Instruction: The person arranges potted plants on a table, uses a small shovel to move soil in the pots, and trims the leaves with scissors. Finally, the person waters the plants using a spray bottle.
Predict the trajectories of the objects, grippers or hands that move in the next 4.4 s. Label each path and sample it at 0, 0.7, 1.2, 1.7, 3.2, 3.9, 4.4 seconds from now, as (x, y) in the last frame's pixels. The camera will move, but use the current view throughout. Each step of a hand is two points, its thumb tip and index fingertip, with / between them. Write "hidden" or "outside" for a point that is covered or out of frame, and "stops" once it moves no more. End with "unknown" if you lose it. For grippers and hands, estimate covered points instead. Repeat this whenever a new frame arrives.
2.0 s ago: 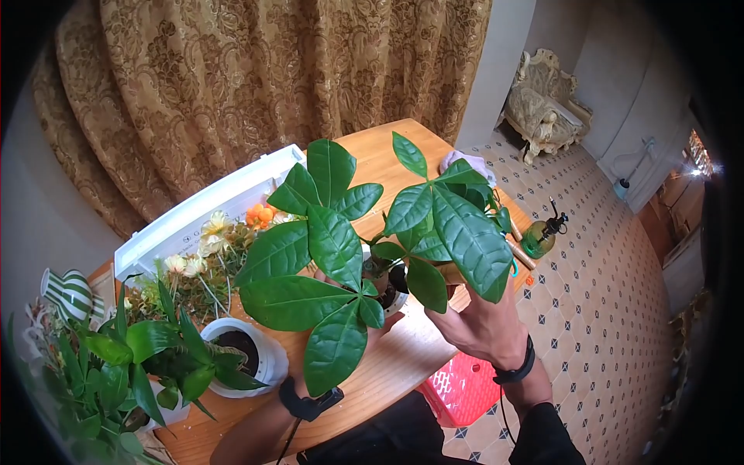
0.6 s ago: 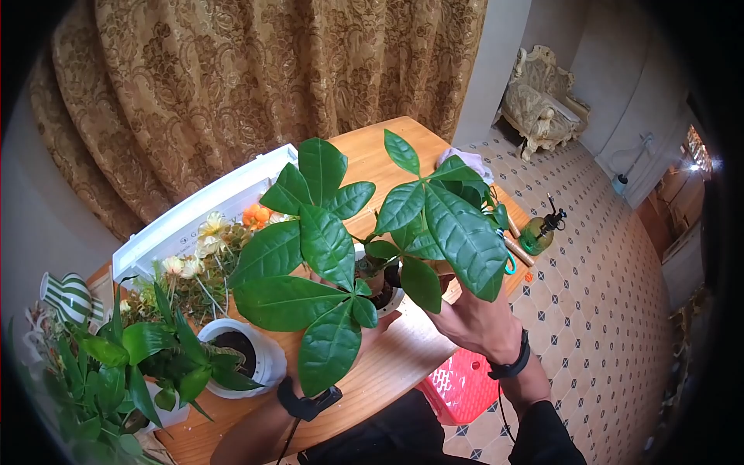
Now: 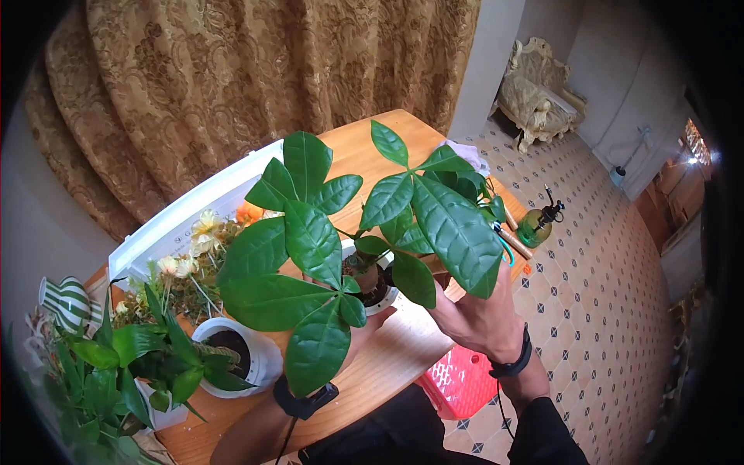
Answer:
right hand: (420, 289)/(426, 253) (418, 287)/(423, 248) (419, 289)/(421, 253) (419, 289)/(420, 258) (414, 292)/(411, 262) stops

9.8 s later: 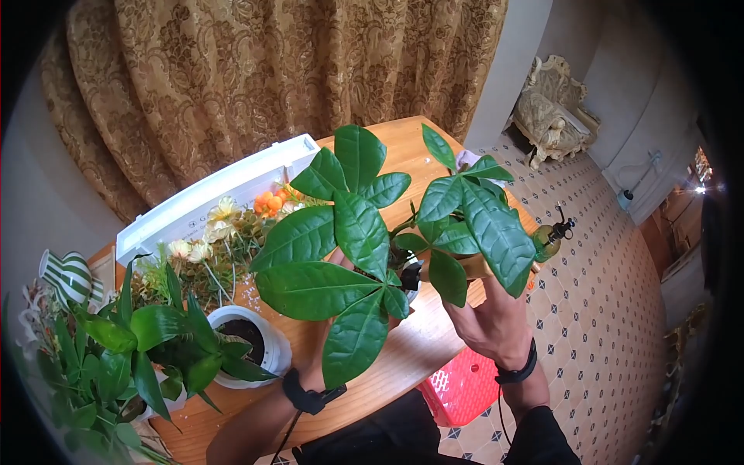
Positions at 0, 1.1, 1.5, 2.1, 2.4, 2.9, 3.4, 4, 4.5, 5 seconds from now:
left hand: (412, 316)/(374, 245) (403, 309)/(381, 272) stops

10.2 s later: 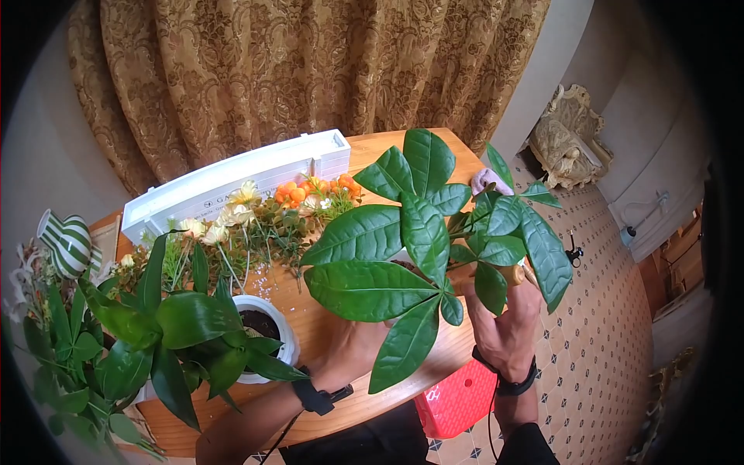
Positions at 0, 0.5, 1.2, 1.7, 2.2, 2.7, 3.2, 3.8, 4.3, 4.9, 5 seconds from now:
left hand: (421, 332)/(406, 279) (423, 331)/(408, 277) (413, 321)/(403, 275) (412, 323)/(403, 278) (400, 307)/(403, 278) (399, 306)/(404, 276) (419, 328)/(410, 278) (404, 309)/(405, 277) (425, 334)/(409, 273) (414, 328)/(401, 274) (419, 334)/(407, 276)

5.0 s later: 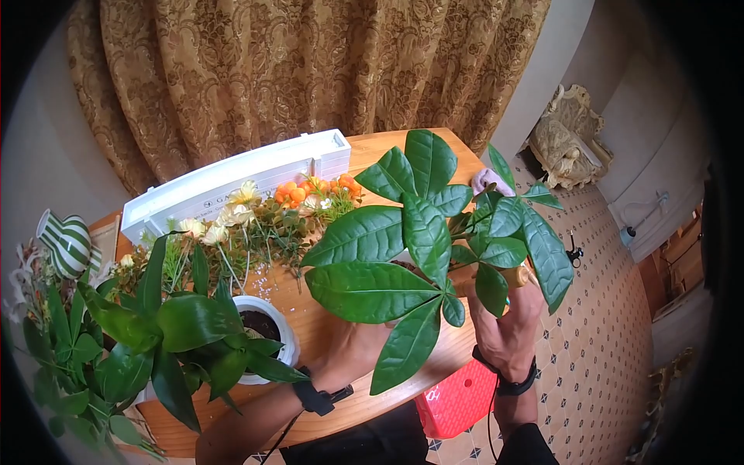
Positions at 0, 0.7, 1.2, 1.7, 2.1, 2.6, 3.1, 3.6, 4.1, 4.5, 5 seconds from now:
small shovel with wooden handle: (480, 281) (479, 281) (480, 284) (477, 294) (481, 296) (481, 302) (483, 301) (485, 305) (491, 310) (499, 307) (485, 299)
left hand: (420, 335)/(407, 276) (400, 302)/(408, 272) (399, 303)/(407, 269) (405, 317)/(400, 276) (430, 333)/(405, 275) (426, 329)/(401, 277) (418, 329)/(402, 282) (417, 331)/(403, 285) (417, 328)/(399, 288) (422, 330)/(403, 282) (429, 332)/(406, 279)
right hand: (471, 296)/(481, 265) (470, 293)/(482, 264) (471, 292)/(483, 267) (470, 299)/(483, 265) (476, 305)/(487, 275) (479, 307)/(486, 288) (483, 307)/(489, 291) (486, 309)/(496, 291) (490, 315)/(496, 300) (499, 311)/(507, 297) (486, 303)/(495, 286)

